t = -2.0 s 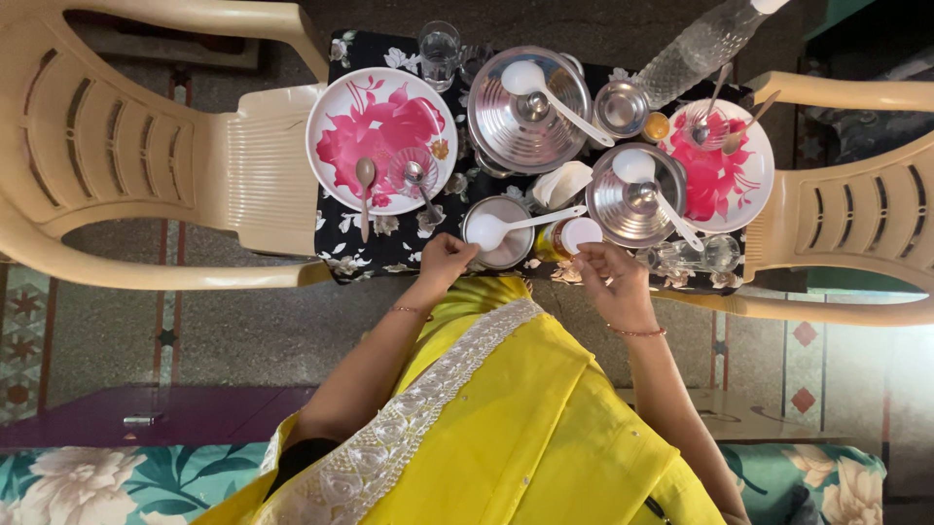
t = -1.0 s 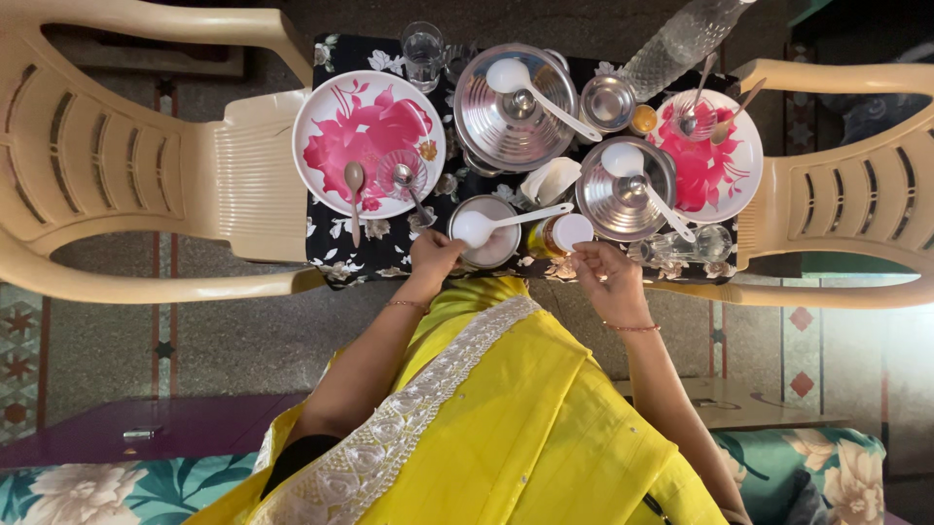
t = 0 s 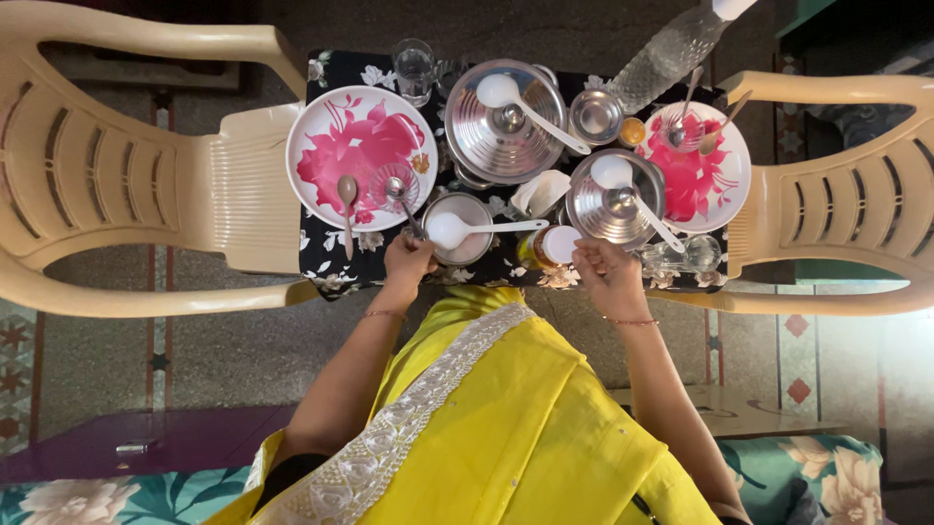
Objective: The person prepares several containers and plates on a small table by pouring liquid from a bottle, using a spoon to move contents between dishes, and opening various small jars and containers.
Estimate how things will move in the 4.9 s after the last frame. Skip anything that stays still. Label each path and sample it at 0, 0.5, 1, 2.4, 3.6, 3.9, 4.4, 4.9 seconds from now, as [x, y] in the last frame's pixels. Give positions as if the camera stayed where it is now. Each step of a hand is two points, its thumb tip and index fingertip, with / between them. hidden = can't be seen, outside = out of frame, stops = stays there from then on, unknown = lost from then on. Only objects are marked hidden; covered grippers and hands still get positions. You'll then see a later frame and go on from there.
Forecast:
large lidded steel pot: [506, 121] [506, 121] [506, 121] [507, 141] [503, 136] [498, 128] stops
left hand: [431, 242]/[422, 247] [459, 258]/[461, 259] [522, 228]/[505, 206] [475, 203]/[453, 197] [471, 182]/[463, 179] [461, 185]/[456, 178] [453, 197]/[430, 185] [440, 221]/[429, 208]
right hand: [578, 258]/[578, 246] [603, 219]/[607, 202] [562, 213]/[557, 182] [564, 102]/[564, 94] [550, 107]/[541, 95] [585, 99]/[583, 81] [596, 120]/[590, 107] [643, 160]/[642, 131]

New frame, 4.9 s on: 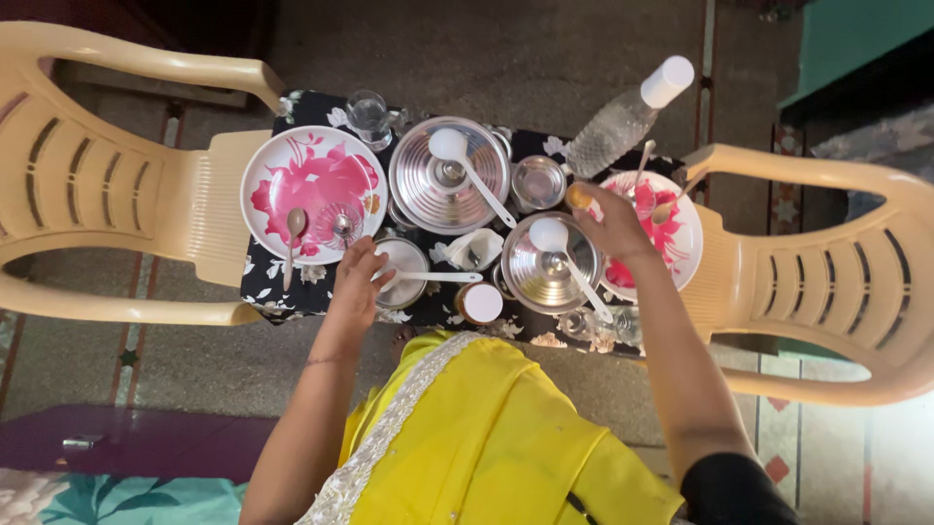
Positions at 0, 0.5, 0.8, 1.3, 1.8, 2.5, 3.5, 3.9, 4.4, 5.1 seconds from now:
left hand: [373, 254]/[370, 239] [406, 267]/[409, 245] [406, 267]/[412, 245] [382, 265]/[393, 246] [380, 263]/[390, 238] [420, 281]/[417, 256] [572, 365]/[567, 338] [571, 352]/[563, 327] [568, 351]/[557, 325] [544, 349]/[533, 327]
right hand: [579, 216]/[582, 187] [565, 296]/[577, 265] [558, 298]/[568, 266] [578, 343]/[596, 318] [570, 359]/[589, 342] [586, 341]/[587, 341] [610, 338]/[646, 303] [604, 332]/[634, 298] [607, 332]/[629, 297] [642, 317]/[654, 288]

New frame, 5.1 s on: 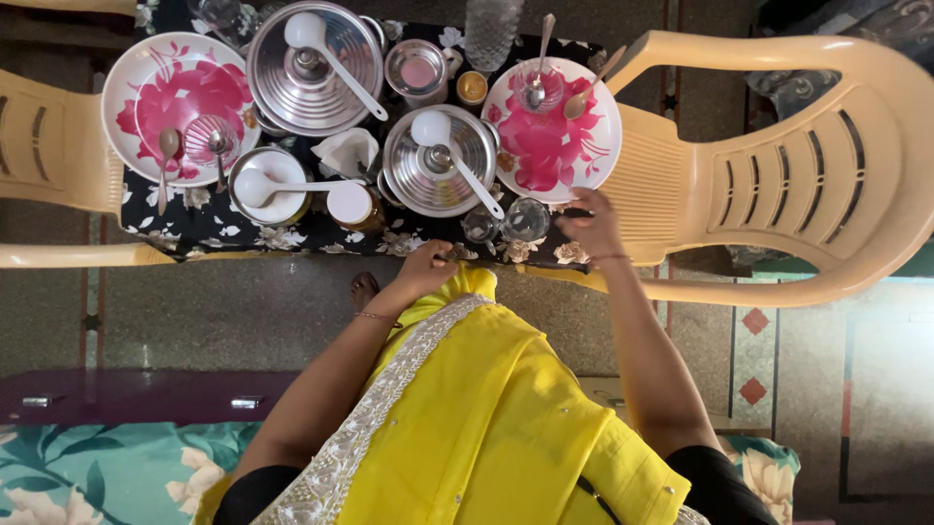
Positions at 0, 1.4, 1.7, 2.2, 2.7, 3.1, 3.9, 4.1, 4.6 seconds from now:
white plate with pink flower: [552, 128] [553, 131] [554, 133] [552, 134] [558, 138] [554, 150] stops
left hand: [456, 266]/[449, 246] [436, 261]/[427, 244] [436, 260]/[428, 244] [436, 261]/[429, 245] [442, 258]/[437, 240] [452, 253]/[452, 237] [442, 243]/[447, 235] [440, 236]/[444, 227] [434, 225]/[436, 220]
right hand: [560, 224]/[574, 193] [592, 183]/[614, 163] [595, 185]/[617, 165] [594, 186]/[615, 164] [608, 189]/[632, 175] [622, 213]/[644, 199] [619, 231]/[634, 219] [618, 196]/[632, 182] [594, 132]/[592, 106]

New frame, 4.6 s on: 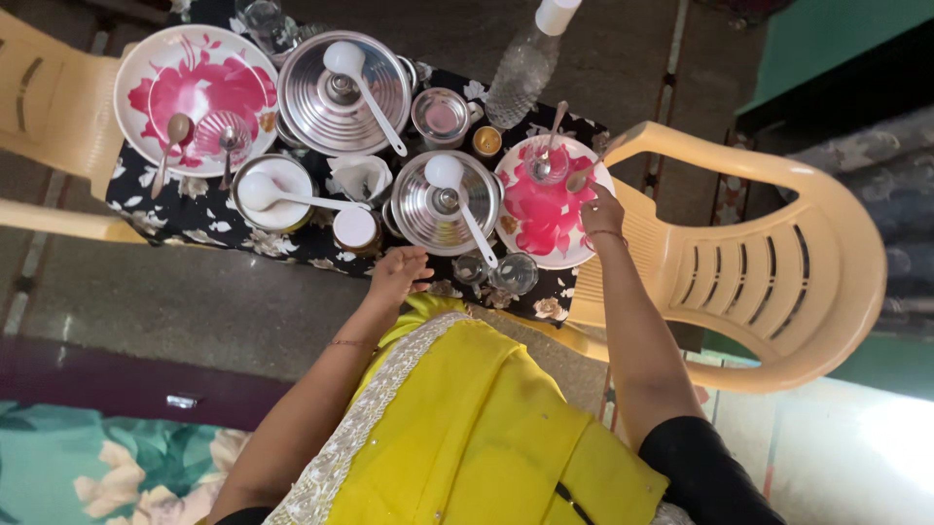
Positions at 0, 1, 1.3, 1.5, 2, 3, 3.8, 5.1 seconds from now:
clear bottle with white cap: [525, 67] [525, 67] [525, 67] [525, 67] [525, 67] [515, 87] [511, 88] [534, 72]
small yellow jar: [487, 140] [487, 140] [487, 140] [486, 158] [479, 163] stops
small lidded steel mug: [441, 115] [441, 115] [441, 115] [441, 115] [441, 115] [441, 115] [441, 115] [415, 153]
brownish metal spoon: [588, 171] [587, 167] [584, 181] [582, 189] stops
left hand: [420, 257]/[422, 252] [419, 281]/[419, 272] [416, 289]/[417, 279] [410, 295]/[411, 286] [406, 302]/[405, 293] [403, 309]/[402, 299] [404, 309]/[403, 301] [368, 320]/[368, 308]
right hand: [585, 203]/[588, 180] [567, 177]/[573, 160] [500, 168]/[501, 130] [484, 173]/[485, 136] [480, 176]/[478, 145] [515, 59]/[535, 28] [473, 108]/[506, 31] [402, 177]/[395, 125]

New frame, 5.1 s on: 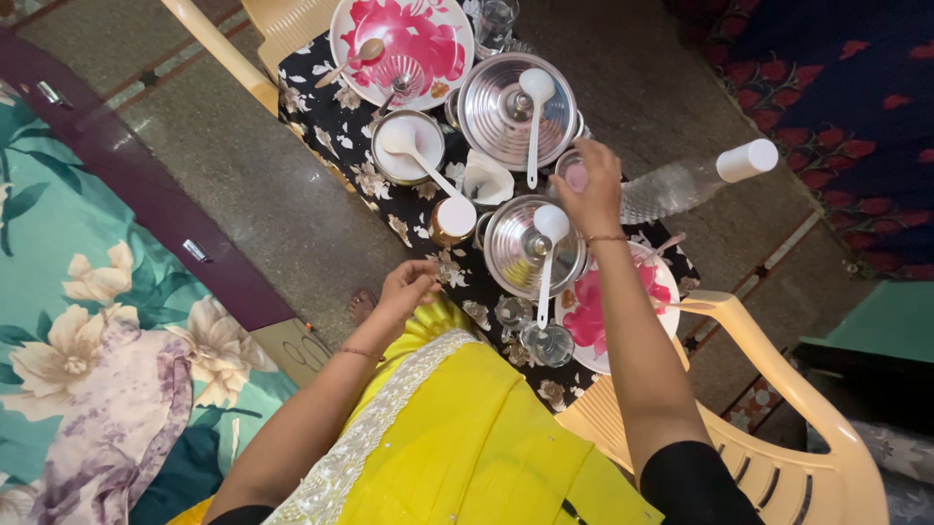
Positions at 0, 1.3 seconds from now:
holder with white napkins: [487, 179] [485, 147]
small lidded steel mug: [576, 174] [564, 136]
left hand: [430, 276]/[434, 267] [409, 202]/[414, 194]
right hand: [551, 184]/[579, 142] [492, 147]/[501, 116]

